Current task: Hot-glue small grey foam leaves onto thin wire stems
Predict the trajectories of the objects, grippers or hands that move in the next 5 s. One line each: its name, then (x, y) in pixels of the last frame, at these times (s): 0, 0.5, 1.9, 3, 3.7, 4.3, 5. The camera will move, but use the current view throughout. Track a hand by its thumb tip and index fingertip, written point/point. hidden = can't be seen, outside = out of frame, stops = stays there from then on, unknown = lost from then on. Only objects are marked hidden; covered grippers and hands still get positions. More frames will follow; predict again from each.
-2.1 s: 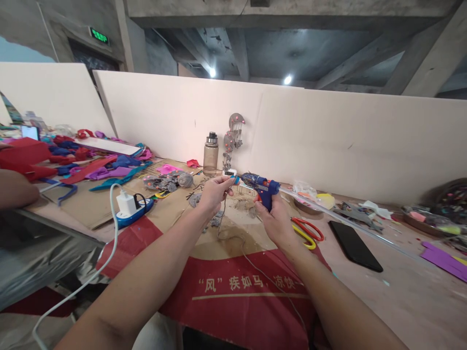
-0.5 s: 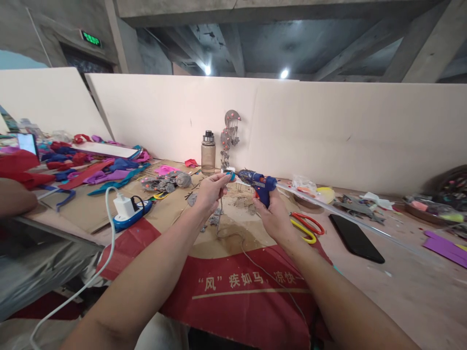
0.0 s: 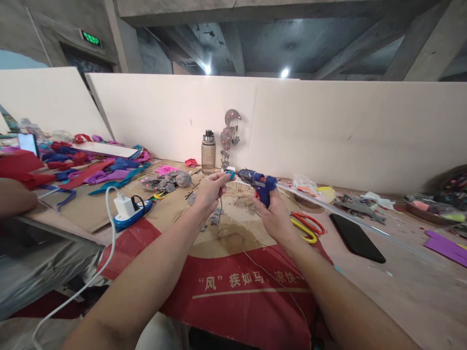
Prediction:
blue hot glue gun: (259, 183) (260, 182) (251, 207) stops
small teal piece on string: (232, 175) (234, 177) (247, 186) (249, 193) (249, 194) (253, 196) (248, 195)
left hand: (234, 174)/(233, 178) (235, 175)/(235, 179) (244, 190)/(244, 189) (252, 191)/(249, 194) (251, 192)/(246, 194) (253, 194)/(253, 195) (246, 195)/(246, 197)

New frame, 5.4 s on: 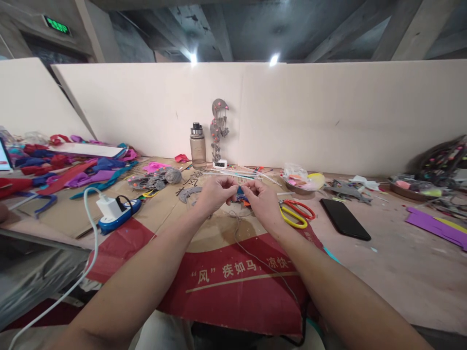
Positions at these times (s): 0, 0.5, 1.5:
small teal piece on string: (240, 190) (237, 186) (222, 167)
left hand: (240, 188)/(239, 191) (236, 184)/(235, 186) (221, 166)/(219, 168)
right hand: (242, 187)/(242, 191) (243, 187)/(241, 190) (251, 206)/(253, 207)

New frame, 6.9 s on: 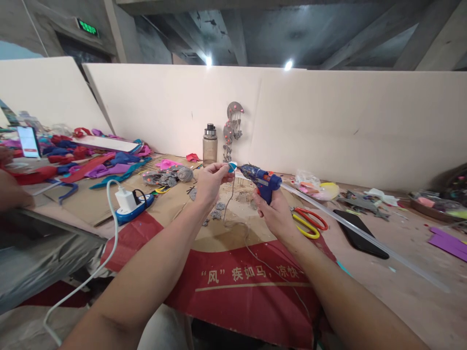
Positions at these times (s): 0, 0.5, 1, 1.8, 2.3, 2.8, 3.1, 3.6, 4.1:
blue hot glue gun: hidden hidden (267, 178) (253, 201) stops
small teal piece on string: (232, 168) (234, 170) (233, 170) (246, 183) (250, 184) stops
left hand: (232, 165)/(229, 168) (235, 168)/(233, 171) (233, 168)/(231, 171) (242, 181)/(244, 181) (252, 182)/(249, 181) (250, 181)/(248, 183) (250, 182)/(247, 184) (254, 185)/(252, 184) (253, 182)/(250, 187)

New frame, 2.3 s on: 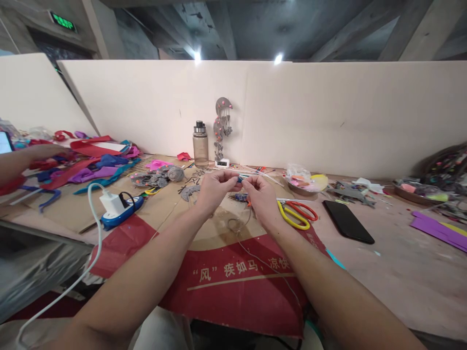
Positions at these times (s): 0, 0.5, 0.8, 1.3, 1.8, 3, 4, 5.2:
blue hot glue gun: (242, 197) (242, 197) (242, 197) (242, 197) (242, 197) (242, 197) (255, 169) (251, 173)
small teal piece on string: (239, 180) (239, 180) (238, 181) (242, 182) (240, 183) (216, 160) (220, 163) (223, 165)
left hand: (241, 178)/(238, 177) (239, 177)/(237, 180) (239, 178)/(237, 181) (243, 181)/(241, 180) (242, 178)/(239, 183) (214, 158)/(213, 159) (219, 161)/(218, 162) (223, 164)/(222, 166)
right hand: (243, 181)/(244, 185) (245, 181)/(244, 186) (244, 181)/(246, 188) (246, 182)/(245, 186) (246, 183)/(246, 184) (221, 208)/(219, 216) (250, 184)/(251, 176) (247, 188)/(248, 179)

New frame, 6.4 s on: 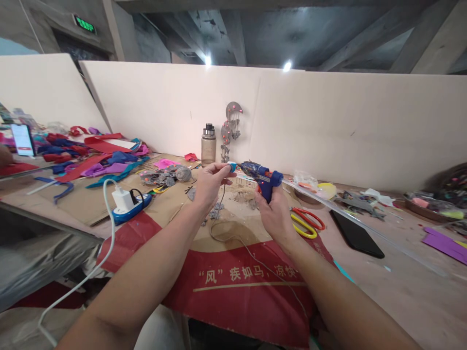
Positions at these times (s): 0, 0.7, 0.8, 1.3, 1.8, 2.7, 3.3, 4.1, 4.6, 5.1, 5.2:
blue hot glue gun: (263, 177) (252, 202) (257, 203) stops
small teal piece on string: (232, 167) (244, 178) (246, 179) (249, 184) (251, 185) (253, 189) (250, 186) (252, 189) (254, 191) (254, 197) (253, 197)
left hand: (232, 166)/(230, 168) (243, 179)/(243, 179) (244, 181)/(245, 181) (250, 182)/(247, 184) (252, 182)/(249, 185) (257, 188)/(255, 189) (252, 183)/(248, 187) (255, 186)/(250, 189) (254, 186)/(253, 192) (254, 194)/(254, 193) (253, 195)/(254, 194)
right hand: (258, 191)/(260, 184) (253, 195)/(259, 195) (249, 192)/(255, 187) (252, 186)/(253, 189) (254, 186)/(255, 191) (255, 187)/(255, 191) (254, 188)/(253, 187) (255, 188)/(255, 190) (259, 191)/(259, 194) (258, 194)/(259, 197) (258, 195)/(258, 198)

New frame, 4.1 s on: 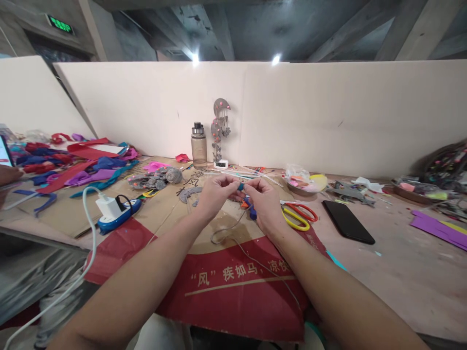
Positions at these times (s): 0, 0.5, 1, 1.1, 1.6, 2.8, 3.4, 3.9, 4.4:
blue hot glue gun: (244, 200) (244, 200) (244, 200) (244, 200) (244, 200) (245, 200) (258, 175) (250, 175) (249, 177)
small teal piece on string: (242, 187) (244, 189) (244, 194) (244, 194) (240, 194) (216, 161) (220, 167) (221, 167) (224, 170)
left hand: (244, 183)/(239, 186) (243, 183)/(243, 189) (244, 191)/(244, 190) (243, 192)/(244, 191) (238, 192)/(242, 193) (213, 159)/(211, 160) (218, 164)/(216, 166) (220, 164)/(217, 167) (223, 168)/(221, 170)
right hand: (244, 185)/(245, 187) (249, 188)/(250, 191) (248, 191)/(249, 194) (248, 192)/(249, 195) (244, 193)/(244, 191) (246, 206)/(253, 210) (253, 191)/(257, 181) (244, 187)/(244, 187) (243, 189)/(243, 186)

